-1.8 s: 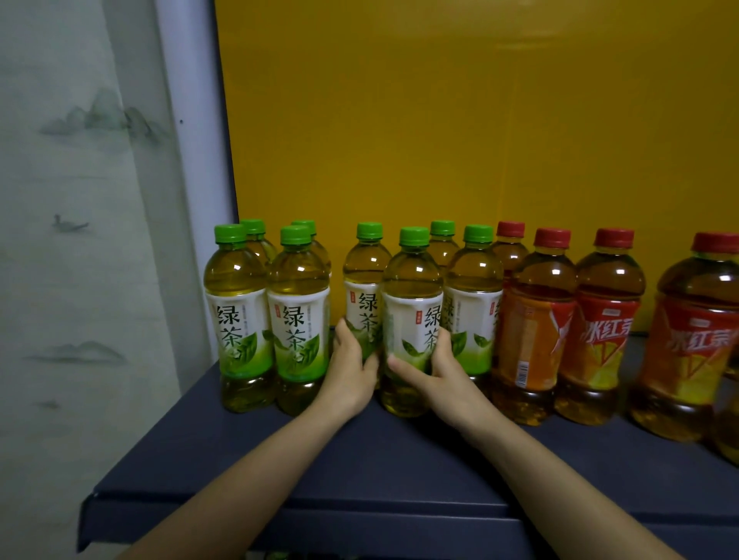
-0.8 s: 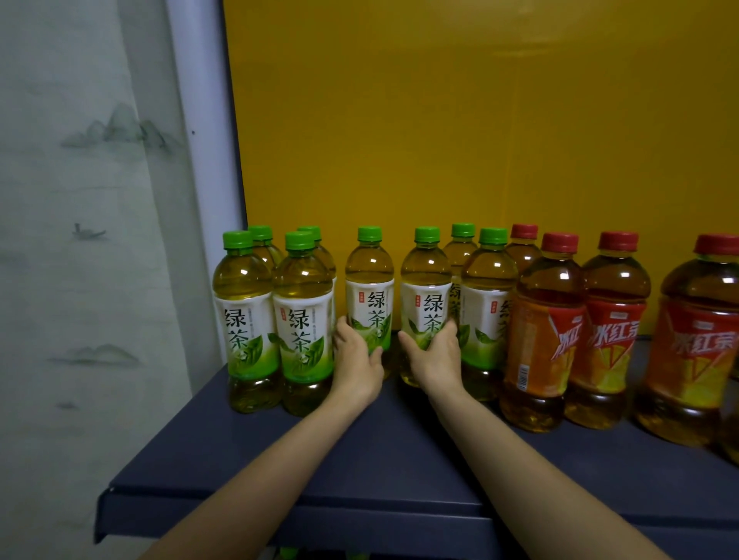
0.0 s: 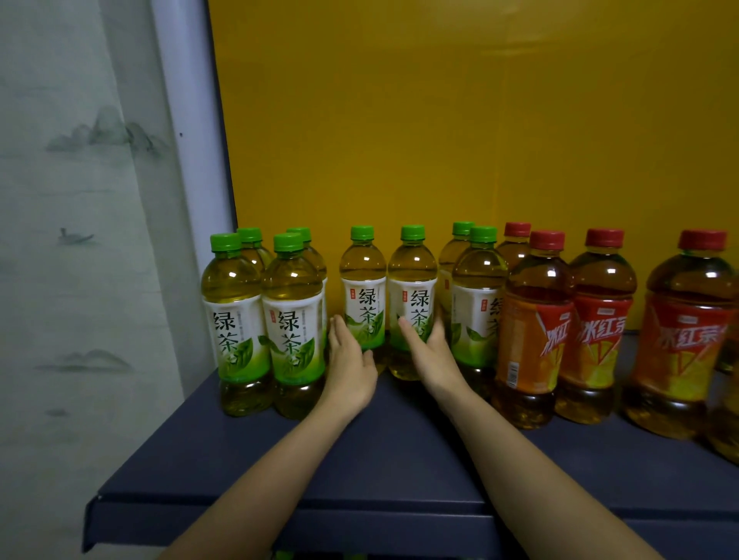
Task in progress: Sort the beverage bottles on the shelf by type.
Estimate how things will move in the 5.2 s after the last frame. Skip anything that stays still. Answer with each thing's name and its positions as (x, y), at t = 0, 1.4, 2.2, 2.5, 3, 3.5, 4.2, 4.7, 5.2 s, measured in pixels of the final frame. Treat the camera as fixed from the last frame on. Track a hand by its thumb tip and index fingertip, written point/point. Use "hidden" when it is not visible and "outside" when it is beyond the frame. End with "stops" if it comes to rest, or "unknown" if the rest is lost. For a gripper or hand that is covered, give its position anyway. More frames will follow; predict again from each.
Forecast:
green tea bottle: (364, 301) (369, 255) stops
green tea bottle: (453, 266) (472, 288) (481, 308) (465, 328) (391, 333) (363, 327) (359, 325) stops
green tea bottle: (478, 312) (478, 312) (543, 308) (540, 309) (526, 305) (463, 324) (417, 324) stops
red-label iced tea bottle: (536, 329) (536, 329) (536, 329) (536, 329) (536, 329) (536, 329) (536, 329) (536, 329) (554, 337)
left hand: (368, 348)/(333, 309) (469, 348)/(433, 305) (496, 355)/(457, 332) (485, 378)/(437, 349) (419, 389)/(367, 349) (391, 378)/(341, 339) (373, 377)/(326, 334) (435, 387)/(435, 367) (502, 360)/(482, 338)
right hand: (394, 312)/(423, 296) (483, 350)/(469, 333) (497, 367)/(552, 317) (497, 359)/(548, 309) (486, 350)/(552, 312) (441, 377)/(481, 317) (398, 376)/(425, 325) (620, 400)/(661, 363) (555, 399)/(574, 346)

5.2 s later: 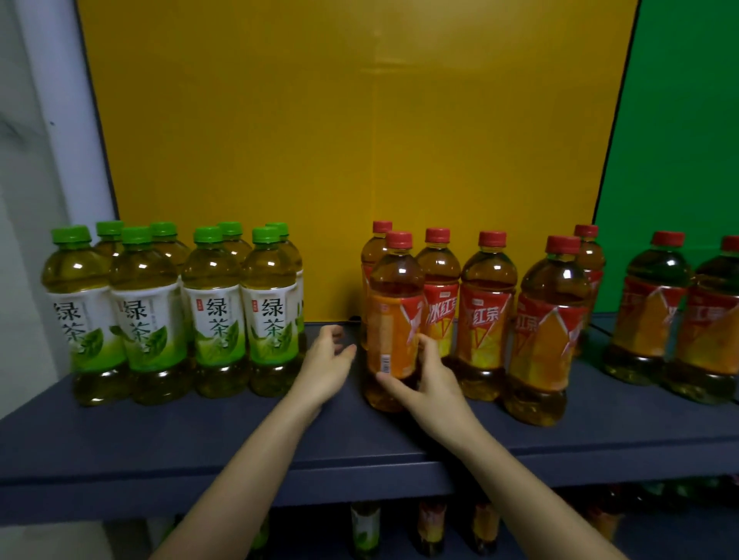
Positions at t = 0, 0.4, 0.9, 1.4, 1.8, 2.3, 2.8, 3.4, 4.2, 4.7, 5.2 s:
red-label iced tea bottle: (373, 266) (373, 266) (386, 285) (365, 299) (360, 293) (372, 250) stops
red-label iced tea bottle: (394, 321) (394, 309) (433, 298) (417, 299) (402, 294) (401, 285) stops
red-label iced tea bottle: (485, 315) (485, 315) (485, 315) (485, 315) (485, 315) (485, 315) (497, 309) (475, 316) (359, 313) stops
red-label iced tea bottle: (547, 330) (547, 330) (547, 330) (547, 330) (547, 330) (547, 330) (548, 329) (546, 326) (412, 312) stops
left hand: (354, 343)/(344, 325) (362, 332)/(346, 324) (404, 327)/(374, 307) (384, 344)/(347, 319) (378, 339)/(346, 318) (376, 322)/(358, 295) (500, 349)/(473, 314) (498, 359)/(459, 320) (388, 358)/(342, 331) (376, 351)/(329, 311) (512, 351)/(459, 300)
right hand: (375, 372)/(403, 328) (376, 355)/(409, 313) (412, 337)/(444, 305) (397, 340)/(426, 315) (385, 332)/(414, 310) (414, 339)/(427, 303) (502, 364)/(579, 324) (530, 362)/(562, 325) (405, 349)/(411, 316) (430, 356)/(437, 329) (565, 330)/(591, 302)

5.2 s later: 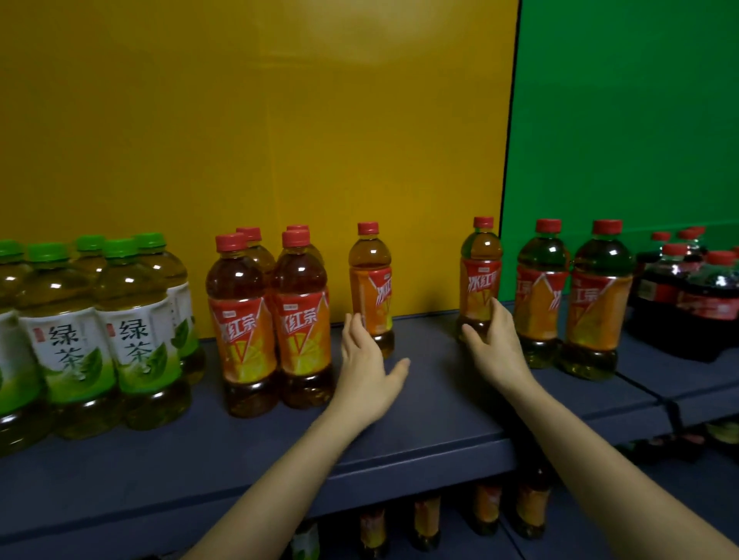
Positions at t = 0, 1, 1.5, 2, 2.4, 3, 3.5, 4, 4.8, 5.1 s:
red-label iced tea bottle: (480, 281) (432, 286) (411, 288) (405, 288) (412, 285) stops
red-label iced tea bottle: (540, 293) (540, 293) (540, 293) (540, 293) (540, 293) (536, 294) (461, 313) (384, 314) (372, 309) (382, 305)
red-label iced tea bottle: (598, 300) (598, 300) (598, 300) (598, 300) (598, 300) (596, 299) (528, 301) (438, 305) stops
left hand: (407, 350)/(355, 302) (390, 323)/(353, 305) (379, 323)/(339, 300) (367, 326)/(333, 294) (483, 322)/(467, 300) (560, 336)/(514, 303) (495, 366)/(443, 316) (406, 370)/(365, 327) (380, 368)/(346, 321) (438, 380)/(431, 366)
right hand: (463, 322)/(488, 292) (418, 314)/(436, 287) (398, 318)/(413, 289) (401, 320)/(408, 296) (527, 307)/(516, 289) (557, 333)/(619, 301) (505, 344)/(525, 307) (417, 352)/(433, 307) (413, 349)/(422, 318) (505, 366)/(498, 349)

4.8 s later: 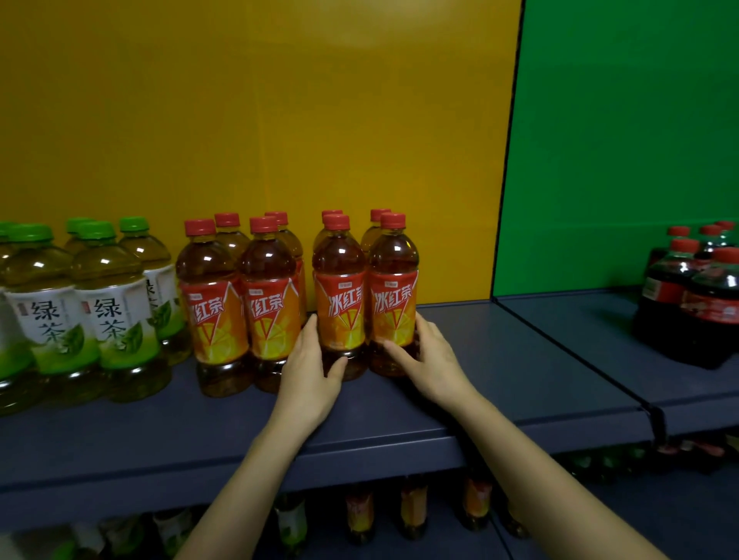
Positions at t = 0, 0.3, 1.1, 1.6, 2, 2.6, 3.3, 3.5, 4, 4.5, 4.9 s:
small cola bottle: (666, 294) (666, 294) (666, 294) (666, 294) (651, 280) (615, 290) (579, 284) (568, 284) (571, 284) (582, 286) (584, 285)
small cola bottle: (712, 307) (712, 307) (712, 307) (712, 307) (712, 307) (688, 299) (612, 277) (622, 278) (629, 277) (639, 278) (645, 278)
left hand: (348, 356)/(318, 309) (395, 372)/(389, 357) outside (731, 334)/(712, 322) (665, 306)/(627, 281) (639, 310)/(604, 279) (600, 306)/(568, 283) (589, 302)/(555, 282) (593, 310)/(566, 285) (612, 311)/(567, 282) (614, 310)/(574, 286)
right hand: (382, 340)/(398, 309) (470, 362)/(466, 344) outside outside outside (671, 322)/(674, 284) (599, 306)/(611, 275) (607, 307)/(619, 273) (606, 305)/(616, 275) (611, 307)/(617, 276) (613, 307)/(618, 274)

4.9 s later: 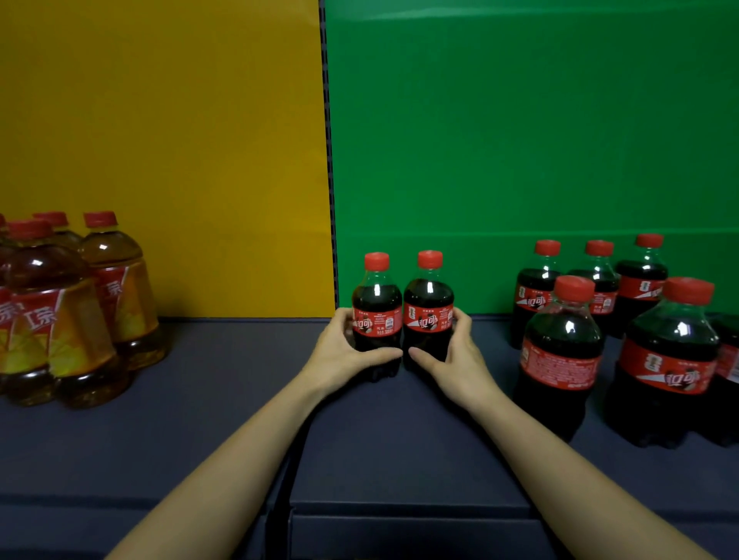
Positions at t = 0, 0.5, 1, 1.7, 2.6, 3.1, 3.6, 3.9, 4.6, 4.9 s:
small cola bottle: (376, 315) (377, 311) (377, 308) (384, 280) stops
small cola bottle: (428, 314) (427, 311) (425, 308) (439, 287) stops
small cola bottle: (560, 359) (560, 359) (560, 359) (560, 359) (483, 359) (447, 353) (378, 342) (371, 336) stops
small cola bottle: (667, 364) (667, 364) (667, 364) (667, 364) (549, 350) (506, 345) (455, 344) (431, 337) stops
left hand: (400, 353)/(373, 314) (395, 349)/(374, 313) (397, 345)/(366, 311) (597, 423)/(526, 329) (514, 408)/(456, 340) (495, 402)/(442, 331) (393, 389)/(383, 334) (374, 383)/(370, 331) (402, 313)/(400, 306) (562, 346)/(549, 318)
right hand: (410, 347)/(442, 302) (411, 347)/(442, 304) (411, 344)/(442, 303) (624, 400)/(633, 354) (524, 383)/(554, 335) (481, 378)/(511, 329) (436, 382)/(460, 327) (413, 373)/(436, 323) (552, 337)/(556, 317) (587, 323)/(620, 296)

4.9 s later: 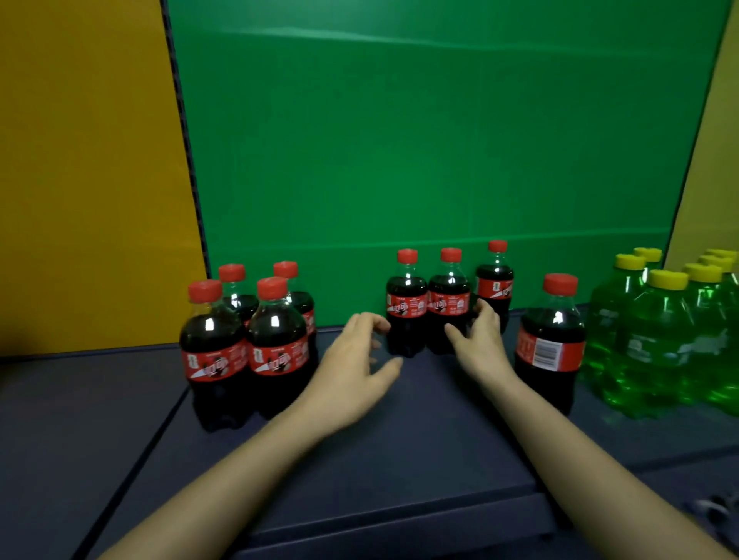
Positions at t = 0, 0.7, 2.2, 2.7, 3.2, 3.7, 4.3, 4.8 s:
small cola bottle: (406, 303) (389, 309) (349, 319) stops
small cola bottle: (448, 300) (430, 305) (398, 309) stops
small cola bottle: (494, 286) (494, 286) (494, 286) (494, 286) (493, 288) (460, 325) (357, 352) (352, 347)
small cola bottle: (551, 345) (551, 345) (551, 345) (560, 335) (556, 332) (544, 341) (424, 347) (411, 346)
left hand: (403, 350)/(394, 324) (410, 341)/(375, 320) (470, 351)/(449, 321) (502, 327)/(463, 308) (510, 313)/(482, 299) (493, 360)/(443, 330) (391, 394)/(338, 360) (390, 397)/(351, 351)
right hand: (444, 324)/(473, 297) (411, 337)/(439, 304) (536, 378)/(583, 328) (527, 360)/(570, 326) (532, 367)/(565, 327) (516, 378)/(535, 341) (411, 396)/(433, 345) (470, 399)/(474, 361)

